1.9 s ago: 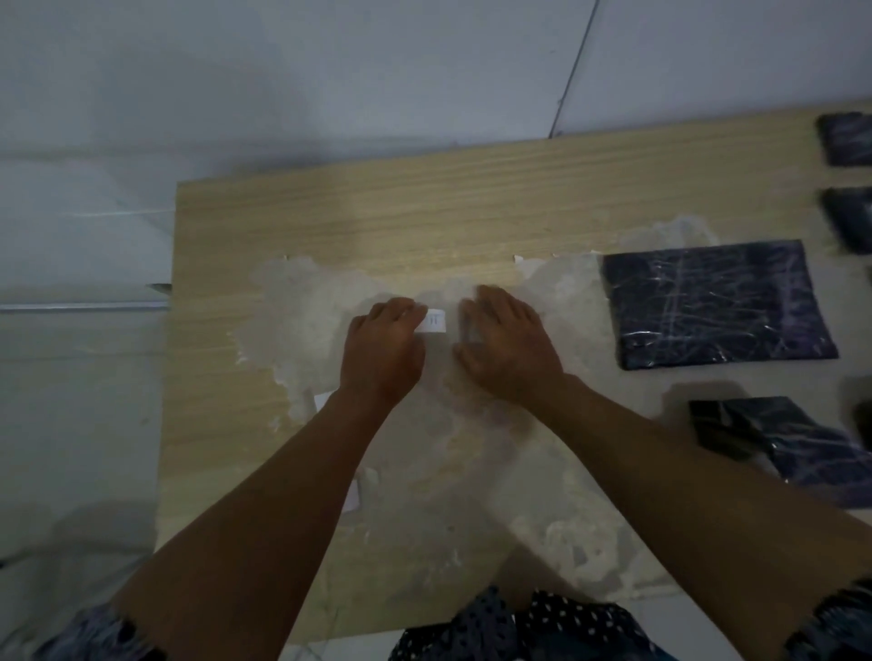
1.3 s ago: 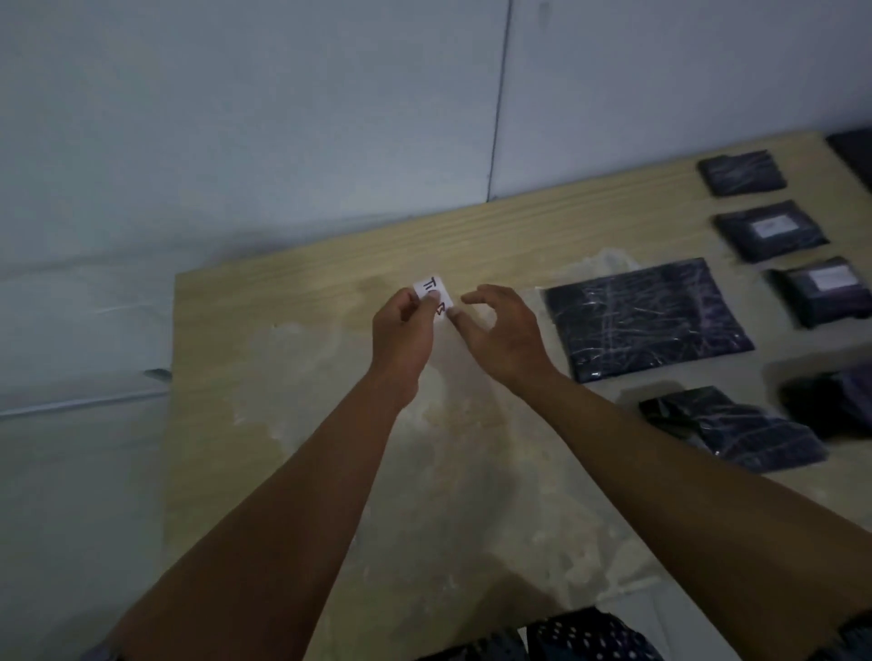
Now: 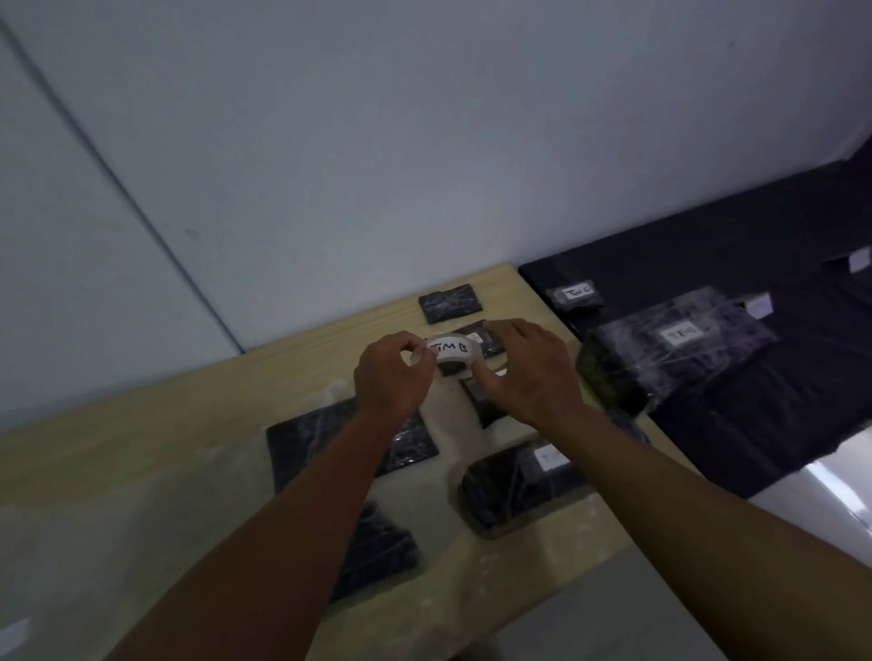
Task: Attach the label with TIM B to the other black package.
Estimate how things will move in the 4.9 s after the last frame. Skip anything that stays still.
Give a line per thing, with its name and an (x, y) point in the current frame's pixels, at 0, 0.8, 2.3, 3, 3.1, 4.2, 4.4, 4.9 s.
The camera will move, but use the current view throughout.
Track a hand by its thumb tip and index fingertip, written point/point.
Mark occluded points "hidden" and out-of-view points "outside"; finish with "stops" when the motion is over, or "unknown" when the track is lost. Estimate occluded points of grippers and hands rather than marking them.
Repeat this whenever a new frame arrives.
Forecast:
white TIM B label: (451, 349) (471, 304) (457, 301) stops
left hand: (430, 349)/(427, 354) (461, 301)/(455, 305) (444, 292)/(421, 291) (424, 299)/(413, 295) (438, 295)/(417, 296) (447, 291)/(429, 293) (436, 296)/(425, 294) (450, 304)/(419, 299)
right hand: (474, 357)/(487, 330) (478, 300)/(484, 291) (460, 290)/(468, 283) (475, 283)/(469, 281) (469, 284)/(469, 282) (458, 291)/(467, 284) (468, 288)/(467, 283) (461, 301)/(471, 281)

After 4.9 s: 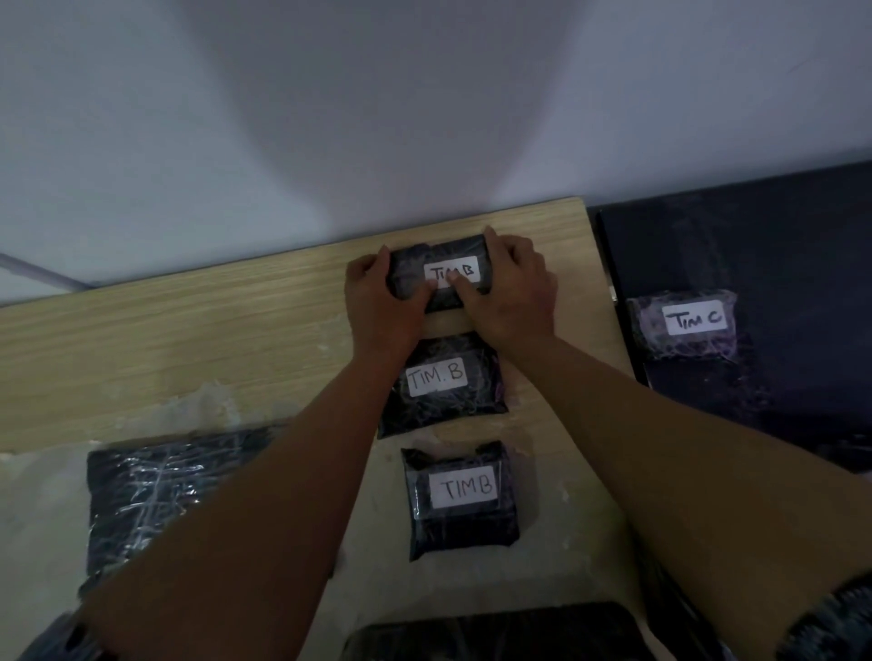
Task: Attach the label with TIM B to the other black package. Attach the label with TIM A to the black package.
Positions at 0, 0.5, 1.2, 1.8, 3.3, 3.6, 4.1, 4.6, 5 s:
left hand: (433, 278)/(382, 248) (394, 275)/(380, 249) (401, 287)/(382, 256) (405, 270)/(387, 253) (359, 320)/(325, 260) (123, 448)/(61, 372) outside outside outside
right hand: (456, 274)/(491, 228) (489, 269)/(491, 229) (497, 275)/(493, 235) (484, 260)/(489, 237) (433, 302)/(432, 240) (210, 408)/(196, 321) outside outside outside

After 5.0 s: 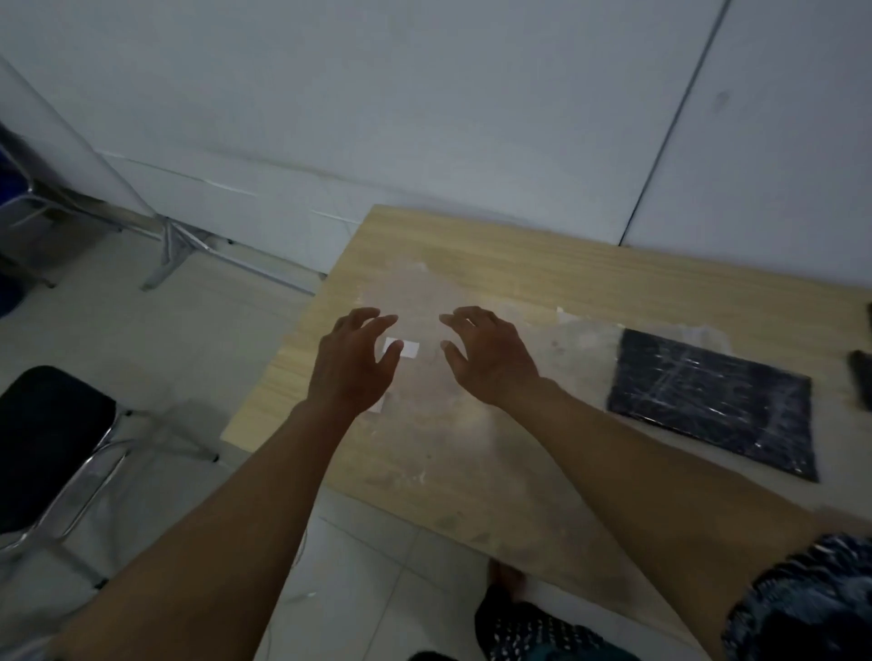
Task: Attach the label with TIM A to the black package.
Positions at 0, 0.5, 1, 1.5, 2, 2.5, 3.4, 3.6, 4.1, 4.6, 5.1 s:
white TIM A label: (402, 349) (402, 349) (402, 346) (408, 309) (456, 279) (570, 311) (729, 391) (720, 389) (708, 385) (713, 383) (701, 385)
left hand: (397, 346)/(391, 320) (389, 341)/(391, 326) (389, 350)/(390, 337) (403, 304)/(405, 297) (433, 283)/(433, 283) (550, 313)/(552, 310) (710, 376)/(708, 371) (701, 375)/(696, 373) (691, 366)/(683, 359) (697, 368)/(679, 345) (684, 365)/(664, 335)
right hand: (447, 341)/(445, 314) (421, 347)/(427, 330) (412, 357)/(430, 339) (404, 323)/(421, 312) (453, 286)/(449, 301) (590, 302)/(610, 298) (741, 389)/(750, 395) (735, 387)/(740, 385) (725, 380)/(732, 367) (739, 385)/(767, 369) (732, 376)/(776, 367)

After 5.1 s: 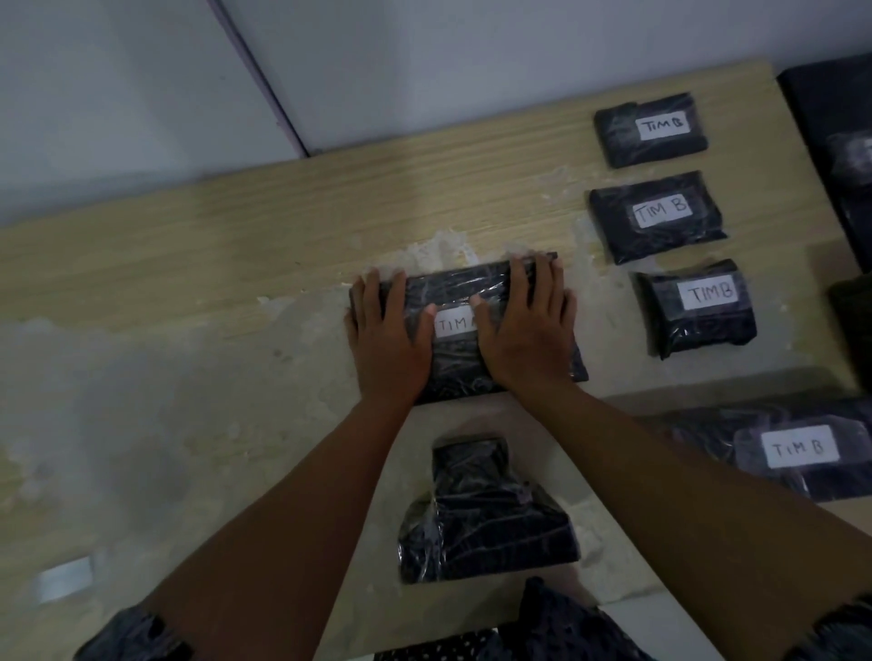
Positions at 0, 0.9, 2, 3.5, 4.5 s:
left hand: (428, 308)/(398, 274) (430, 318)/(395, 277) (408, 324)/(397, 282) (409, 314)/(399, 277) (74, 496)/(30, 438)
right hand: (480, 297)/(521, 258) (487, 304)/(522, 257) (514, 310)/(523, 264) (507, 306)/(497, 257) (169, 434)/(153, 365)

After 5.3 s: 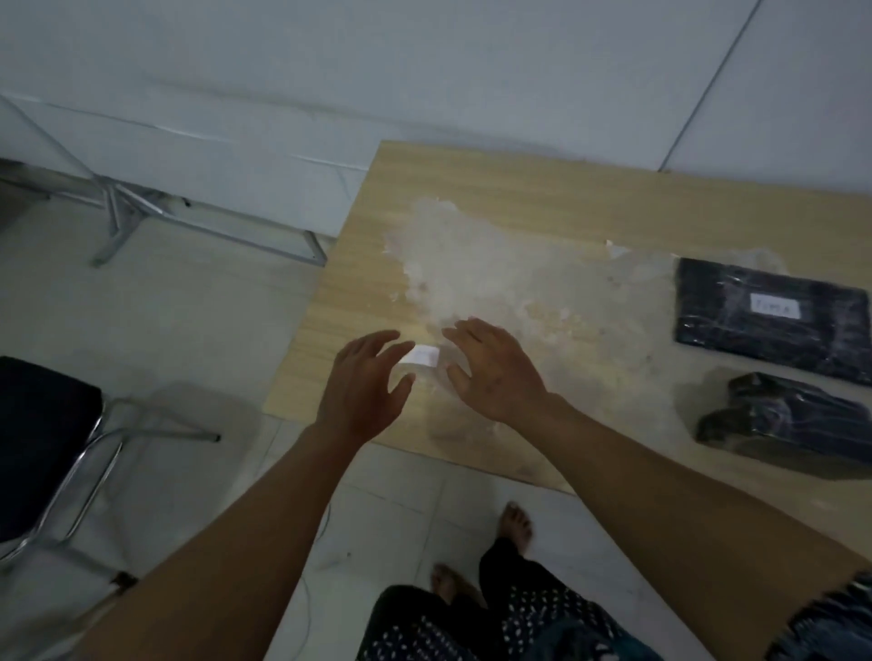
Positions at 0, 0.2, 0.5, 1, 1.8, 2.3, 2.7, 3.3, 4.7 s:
white TIM A label: (421, 354) (421, 354) (424, 356) (429, 357) (681, 410) (853, 491) (860, 441) (840, 437) (818, 434)
left hand: (407, 381)/(407, 348) (407, 388)/(413, 350) (404, 376)/(414, 353) (412, 344)/(421, 353) (669, 431)/(665, 437) (865, 503)/(860, 450) (835, 421)/(819, 425) (804, 427)/(797, 442) (813, 399)/(752, 382)
right hand: (451, 364)/(448, 331) (442, 382)/(450, 348) (436, 384)/(448, 351) (442, 360)/(447, 346) (694, 431)/(702, 431) outside outside (864, 420)/outside (858, 415)/outside

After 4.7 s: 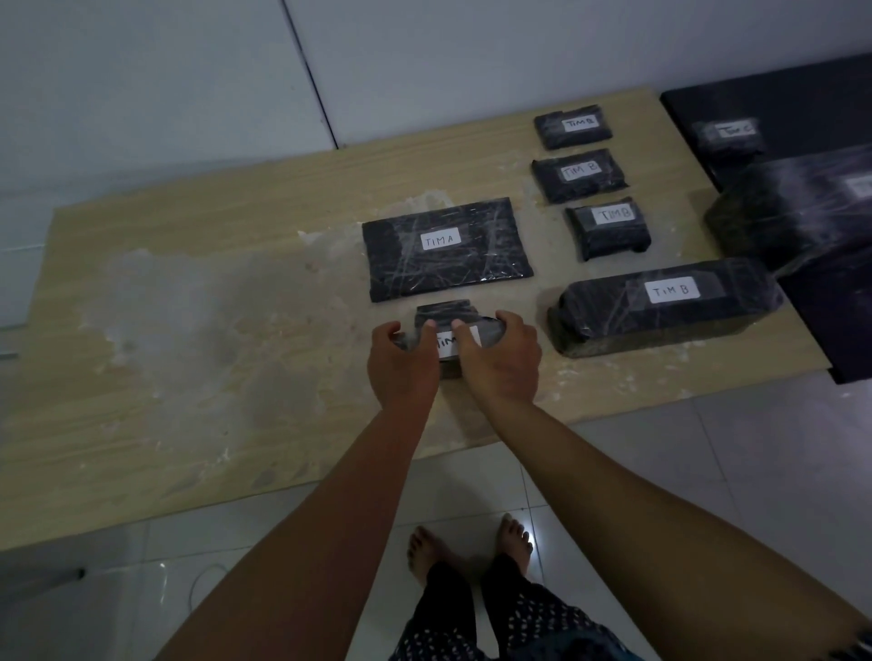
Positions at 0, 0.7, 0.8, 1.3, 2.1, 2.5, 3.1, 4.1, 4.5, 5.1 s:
left hand: (427, 319)/(397, 321) (403, 336)/(401, 321) (403, 332)/(401, 323) (422, 331)/(393, 319) (435, 341)/(389, 322) (403, 343)/(383, 321) (431, 335)/(393, 322) (404, 337)/(408, 335) (396, 333)/(412, 336) (415, 333)/(404, 329)
right hand: (459, 318)/(494, 311) (500, 319)/(491, 308) (506, 318)/(488, 311) (475, 322)/(495, 313) (461, 341)/(502, 317) (501, 336)/(504, 319) (471, 332)/(497, 316) (473, 320)/(489, 327) (500, 323)/(492, 332) (474, 324)/(490, 328)

